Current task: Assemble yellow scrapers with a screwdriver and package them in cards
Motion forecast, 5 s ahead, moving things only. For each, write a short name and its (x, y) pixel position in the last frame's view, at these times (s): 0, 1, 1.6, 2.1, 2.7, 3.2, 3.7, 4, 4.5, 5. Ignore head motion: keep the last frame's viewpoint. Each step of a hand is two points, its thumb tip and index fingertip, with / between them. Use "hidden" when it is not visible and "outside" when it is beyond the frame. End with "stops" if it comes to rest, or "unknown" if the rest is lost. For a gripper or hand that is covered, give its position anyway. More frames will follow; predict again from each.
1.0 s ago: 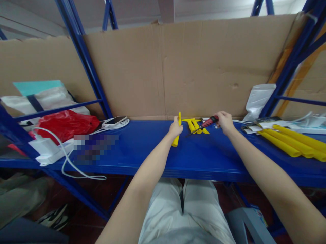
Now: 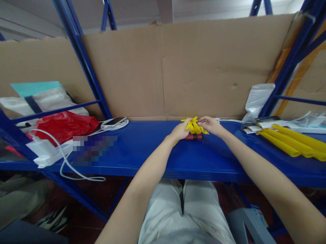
left hand: (188, 130)/(193, 120) (188, 129)/(194, 119) (186, 125)/(189, 113) (194, 123)/(192, 116) (197, 124)/(198, 121) (187, 120)/(186, 116) (183, 122)/(180, 116) (187, 122)/(183, 116) (189, 130)/(199, 124) (188, 132)/(197, 127)
right hand: (195, 123)/(198, 123) (196, 123)/(199, 124) (219, 128)/(218, 129) (213, 120)/(211, 124) (207, 117)/(197, 116) (221, 116)/(207, 117) unknown

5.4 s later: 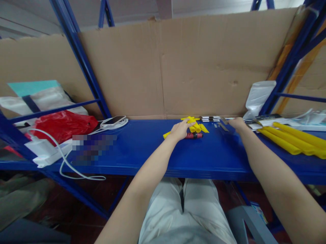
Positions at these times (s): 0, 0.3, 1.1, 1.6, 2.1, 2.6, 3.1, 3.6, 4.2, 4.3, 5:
thin metal scraper blade: (226, 120) (225, 122) (222, 126) (221, 126) hidden hidden hidden hidden hidden hidden hidden
small yellow clamp plate: hidden hidden hidden hidden hidden (198, 124) (204, 114) (204, 128) (202, 127) stops
left hand: (189, 131)/(196, 124) (187, 130)/(196, 125) (187, 130)/(195, 123) (186, 130)/(195, 124) (187, 131)/(196, 123) (188, 131)/(196, 119) (186, 130)/(195, 116) stops

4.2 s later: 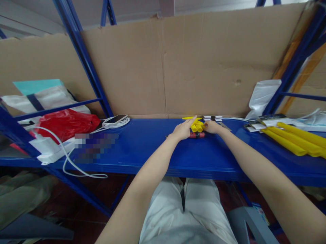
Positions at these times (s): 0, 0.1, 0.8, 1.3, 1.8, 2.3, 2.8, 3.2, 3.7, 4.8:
yellow T-shaped scraper: (192, 126) (192, 126) (192, 126) (187, 122) (190, 122) (199, 114) (199, 115) (188, 118) (186, 122) (185, 121)
left hand: (187, 130)/(197, 115) (187, 130)/(197, 116) (187, 129)/(196, 115) (182, 128)/(186, 118) (186, 126)/(191, 120) (189, 125)/(192, 113) (195, 124)/(198, 119) (192, 124)/(192, 120) (189, 127)/(190, 124) (189, 129)/(195, 128)
right hand: (203, 128)/(202, 129) (202, 128)/(202, 128) (202, 128)/(203, 128) (201, 121)/(201, 123) (193, 119)/(195, 124) (215, 111)/(212, 113) (204, 109)/(195, 114) (196, 116)/(191, 119) (199, 129)/(196, 124) (198, 129)/(193, 127)

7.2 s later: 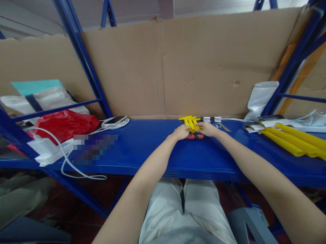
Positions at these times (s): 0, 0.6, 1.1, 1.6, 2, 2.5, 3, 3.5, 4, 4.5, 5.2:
yellow T-shaped scraper: (294, 132) (294, 132) (288, 125) (283, 119) (229, 101) (204, 117) (201, 121) (202, 126) (197, 125) (196, 124) (176, 117)
black and white packaging card: (269, 121) (269, 121) (270, 117) (270, 113) (219, 95) (194, 112) (195, 112) (192, 112) (186, 114) (187, 116) (186, 117)
left hand: (187, 131)/(192, 128) (188, 130)/(191, 127) (189, 129)/(192, 127) (189, 130)/(193, 129) (191, 125)/(192, 117) (194, 120)/(193, 118) (194, 120)/(196, 119) (193, 117)/(196, 120) (182, 114)/(187, 112) (183, 113)/(187, 112) (175, 113)/(177, 109)
right hand: (196, 130)/(193, 126) (204, 118)/(201, 116) unknown

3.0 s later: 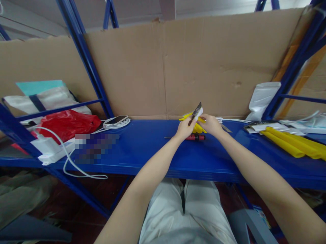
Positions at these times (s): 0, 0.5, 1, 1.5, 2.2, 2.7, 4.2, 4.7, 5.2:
yellow T-shaped scraper: (203, 121) (203, 126) (198, 125) (197, 125) (177, 117) (177, 117) (177, 117) (175, 119) (173, 121)
black and white packaging card: (197, 113) (193, 112) (187, 114) (188, 116) (187, 117) (188, 121) (189, 119) (188, 120) (200, 110)
left hand: (195, 120)/(197, 119) (194, 117)/(197, 120) (183, 114)/(188, 112) (184, 113)/(188, 112) (176, 113)/(178, 109) (176, 116)/(172, 110) (172, 112)/(182, 111) unknown
right hand: (198, 121)/(197, 118) (194, 122)/(193, 119) (196, 117)/(196, 117) (198, 114)/(198, 117) (194, 116)/(199, 121) (195, 115)/(201, 121) (194, 114)/(199, 119) (194, 115)/(198, 121) (208, 110)/(208, 112)

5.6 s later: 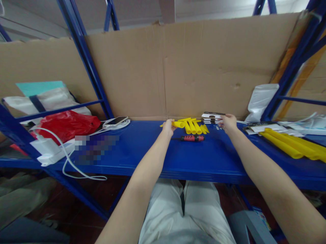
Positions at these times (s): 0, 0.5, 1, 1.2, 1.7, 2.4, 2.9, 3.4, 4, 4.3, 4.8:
red and black screwdriver: (188, 138) (188, 138) (188, 138) (188, 138) (189, 138) (194, 128) (207, 113) (207, 114) (207, 114) (205, 114) (203, 117)
yellow T-shaped scraper: (175, 124) (177, 125) (178, 127) (177, 128) (176, 132) stops
left hand: (174, 120)/(172, 117) (176, 121)/(175, 117) (177, 122)/(175, 118) (178, 123)/(178, 119) (182, 128)/(182, 125) stops
right hand: (219, 116)/(222, 113) (216, 113)/(217, 112) (218, 119)/(220, 115) (216, 116)/(215, 113) (197, 138)/(199, 139) (199, 121)/(203, 124) (223, 100)/(220, 105) (224, 100)/(221, 106) (223, 101)/(219, 105) (217, 103)/(216, 106) (214, 108)/(214, 111)

